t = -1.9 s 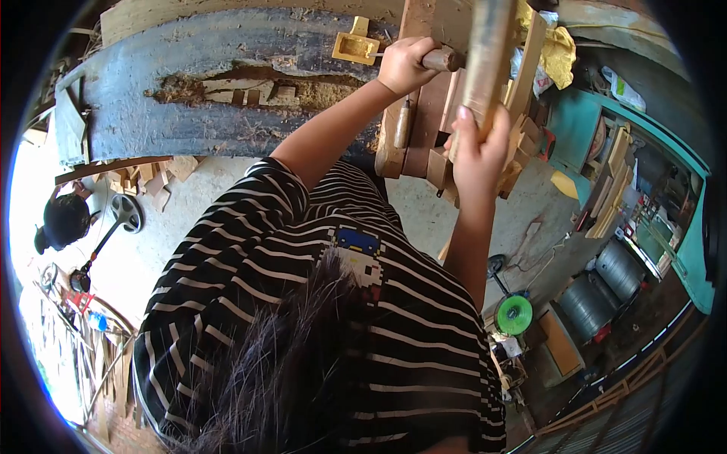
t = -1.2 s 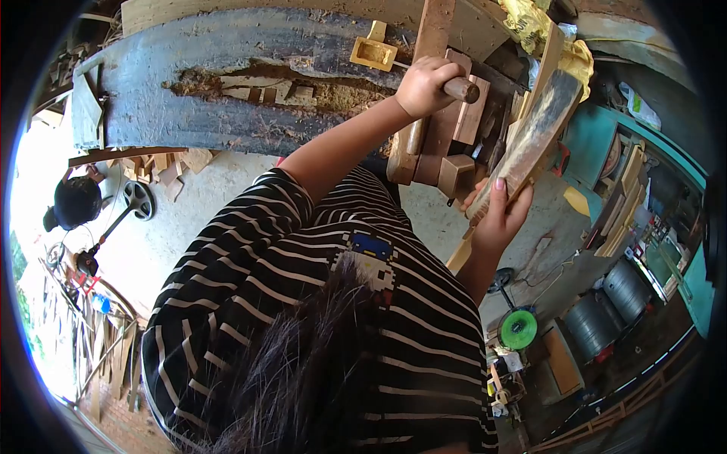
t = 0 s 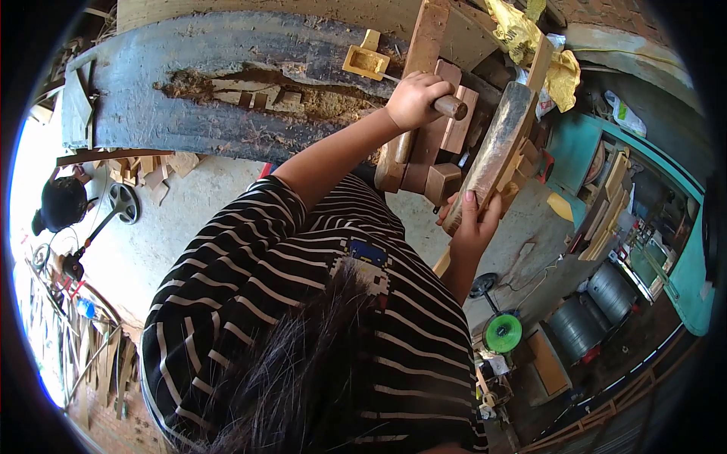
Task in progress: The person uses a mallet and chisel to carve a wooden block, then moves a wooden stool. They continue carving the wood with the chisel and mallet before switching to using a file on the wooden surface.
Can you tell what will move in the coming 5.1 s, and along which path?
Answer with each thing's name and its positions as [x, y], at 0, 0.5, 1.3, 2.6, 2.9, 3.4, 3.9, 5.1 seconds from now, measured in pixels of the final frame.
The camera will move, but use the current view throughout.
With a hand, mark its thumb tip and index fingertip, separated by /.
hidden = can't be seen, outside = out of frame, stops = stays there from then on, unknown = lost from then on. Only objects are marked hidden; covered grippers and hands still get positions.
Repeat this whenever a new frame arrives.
wooden-handled chisel: [432, 99] [432, 99] [431, 100] [425, 93] [426, 92] [419, 95] [416, 94] [413, 96]
rectangular wooden mallet stick: [494, 153] [492, 152] [474, 106] [506, 118] [535, 131] [470, 102] [542, 155] [465, 104]
left hand: [445, 106]/[450, 93] [447, 108]/[452, 95] [449, 108]/[450, 95] [440, 101]/[441, 89] [442, 100]/[444, 87] [438, 104]/[441, 91] [432, 104]/[434, 91] [429, 108]/[431, 93]
right hand: [470, 192]/[477, 183] [469, 192]/[476, 181] [450, 154]/[460, 148] [454, 144]/[465, 148] [475, 158]/[491, 150] [447, 144]/[452, 140] [481, 181]/[492, 167] [431, 144]/[441, 149]

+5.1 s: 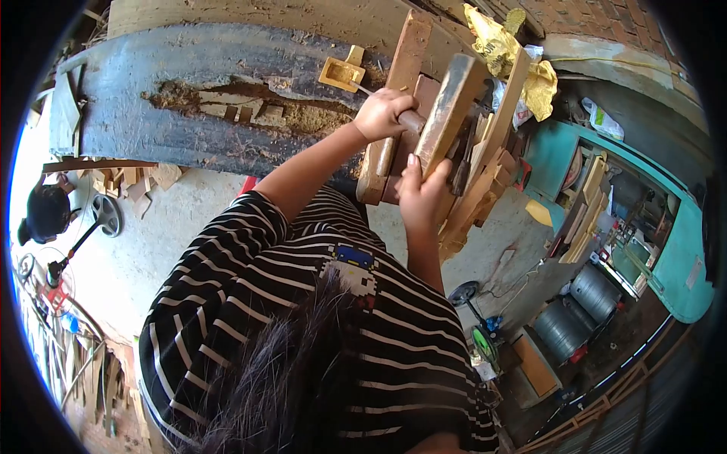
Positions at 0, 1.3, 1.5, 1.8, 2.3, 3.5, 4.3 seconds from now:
wooden-handled chisel: [395, 111] [408, 108] [409, 112] [408, 111] [412, 112] stops
rectangular wooden mallet stick: [445, 119] [418, 170] [418, 171] [412, 172] [417, 171] [413, 169] hidden
left hand: [411, 123]/[413, 108] [418, 123]/[428, 105] [419, 127]/[429, 110] [417, 124]/[426, 108] [426, 123]/[431, 108] [424, 120]/[429, 105] [426, 129]/[433, 114]
right hand: [413, 157]/[422, 162] [429, 183]/[413, 181] [427, 178]/[410, 172] [418, 177]/[402, 172] [432, 175]/[411, 173] [423, 174]/[407, 170] unknown

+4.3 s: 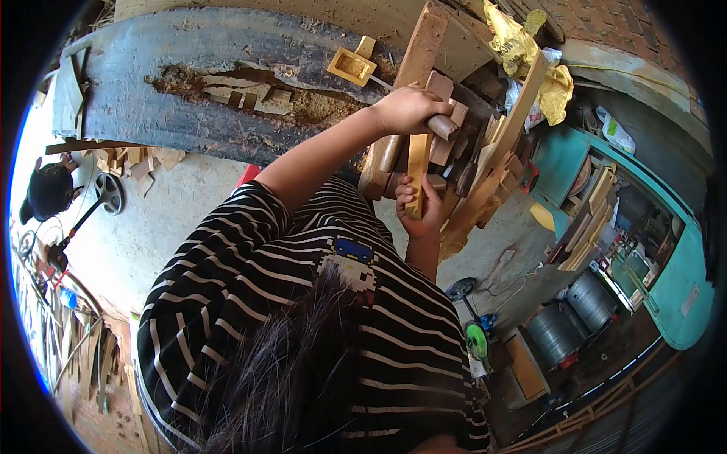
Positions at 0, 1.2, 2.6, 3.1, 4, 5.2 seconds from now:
wooden-handled chisel: [423, 113] [416, 101] [388, 77] [393, 79] [398, 82] [395, 114]
rectangular wooden mallet stick: hidden [525, 192] [436, 84] [491, 94] [452, 82] [453, 170]
left hand: [434, 130]/[442, 115] [429, 113]/[435, 99] [412, 87]/[414, 68] [415, 89]/[414, 72] [423, 91]/[419, 75] [410, 132]/[420, 119]

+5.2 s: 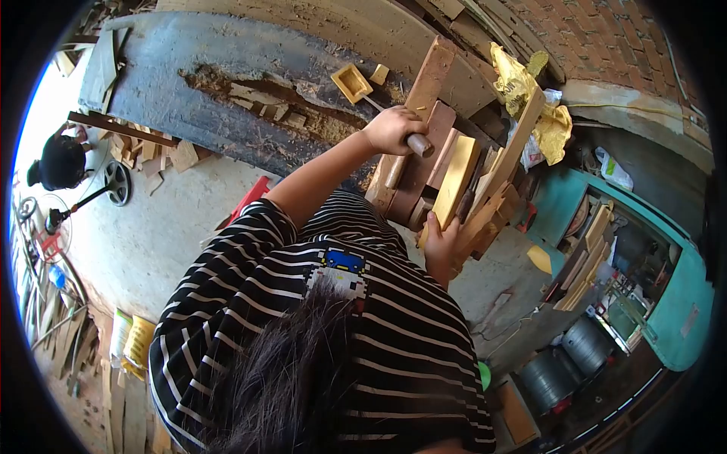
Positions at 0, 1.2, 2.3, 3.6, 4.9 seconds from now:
wooden-handled chisel: [401, 131] [407, 138] [409, 133] [391, 111] [292, 124]
rectangular wooden mallet stick: [451, 187] [435, 207] [497, 243] [467, 146] [423, 193]
left hand: [413, 148]/[422, 136] [417, 151]/[426, 139] [420, 146]/[427, 133] [404, 122]/[411, 111] [310, 104]/[304, 108]
right hand: [432, 212]/[439, 214] [416, 235]/[424, 238] [451, 224]/[457, 217] [426, 180]/[443, 176] [408, 220]/[413, 223]

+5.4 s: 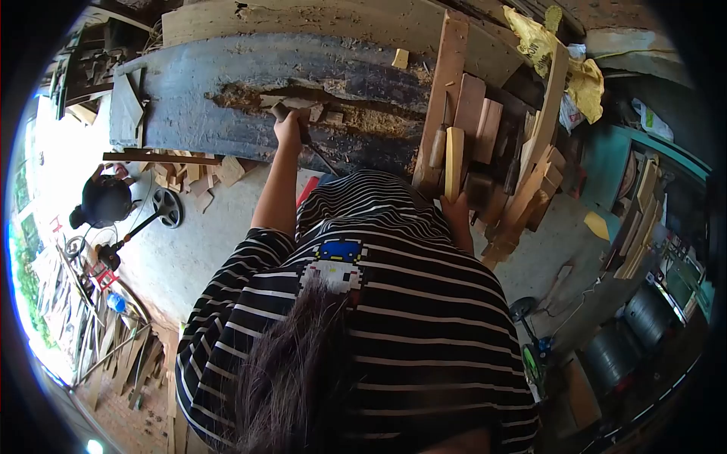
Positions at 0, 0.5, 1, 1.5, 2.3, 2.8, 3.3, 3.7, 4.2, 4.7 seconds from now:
wooden-handled chisel: [296, 132] [292, 188] [300, 230] [302, 280] [303, 275] [298, 259] [305, 257] [295, 254] [301, 251] [329, 297]
rectangular wooden mallet stick: [453, 163] [455, 163] [453, 171] [345, 249] [315, 277] [303, 270] [305, 264] [303, 263] [324, 261] [334, 314]
small hollowed wooden block: [382, 156] [382, 156] [382, 156] [382, 156] [382, 156] [382, 156] [385, 153] [373, 182] [365, 228] [384, 91]
left hand: [298, 109]/[295, 113] [270, 170]/[271, 176] [290, 215]/[292, 218] [298, 271]/[300, 269] [291, 273]/[294, 256] [286, 264]/[286, 251] [283, 255]/[285, 243] [286, 259]/[283, 248] [306, 248]/[314, 242] [338, 302]/[332, 296]
right hand: [443, 194]/[455, 193] [443, 199]/[457, 197] [439, 200]/[445, 192] [368, 276]/[363, 258] [378, 274]/[374, 260] [372, 175]/[374, 178] [385, 158]/[391, 147] [375, 188]/[374, 175] [375, 234]/[364, 220] [384, 100]/[382, 81]

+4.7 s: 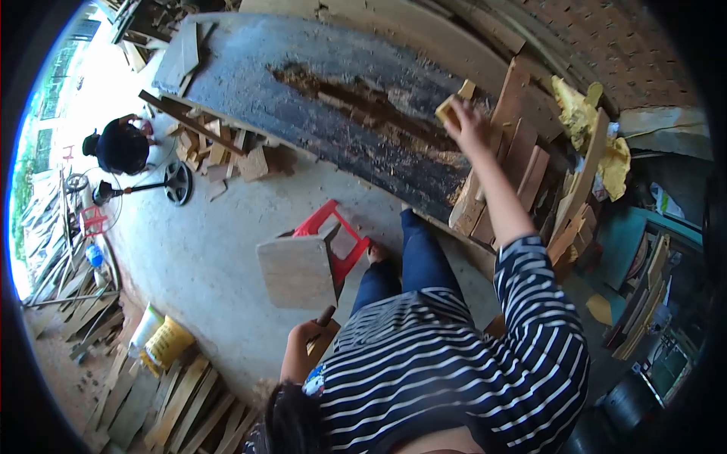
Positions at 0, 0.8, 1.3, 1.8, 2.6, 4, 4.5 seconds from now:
wooden-handled chisel: [320, 323] [327, 265] [334, 209] [509, 146] [474, 75] [498, 137] [495, 142]
rectangular wooden mallet stick: [321, 344] [305, 361] [302, 255] [524, 211] [513, 219] [548, 181] [540, 177]
left hand: [330, 331]/[324, 324] [331, 300]/[319, 300] [338, 218]/[328, 203] [523, 183]/[516, 144] [494, 84]/[489, 78] [505, 152]/[510, 136] [500, 157]/[506, 149]
right hand: [448, 120]/[451, 99] [410, 248]/[418, 239] [399, 232]/[401, 226] [503, 215]/[507, 201] [511, 233]/[498, 232] [533, 208]/[532, 205] [526, 203]/[527, 198]

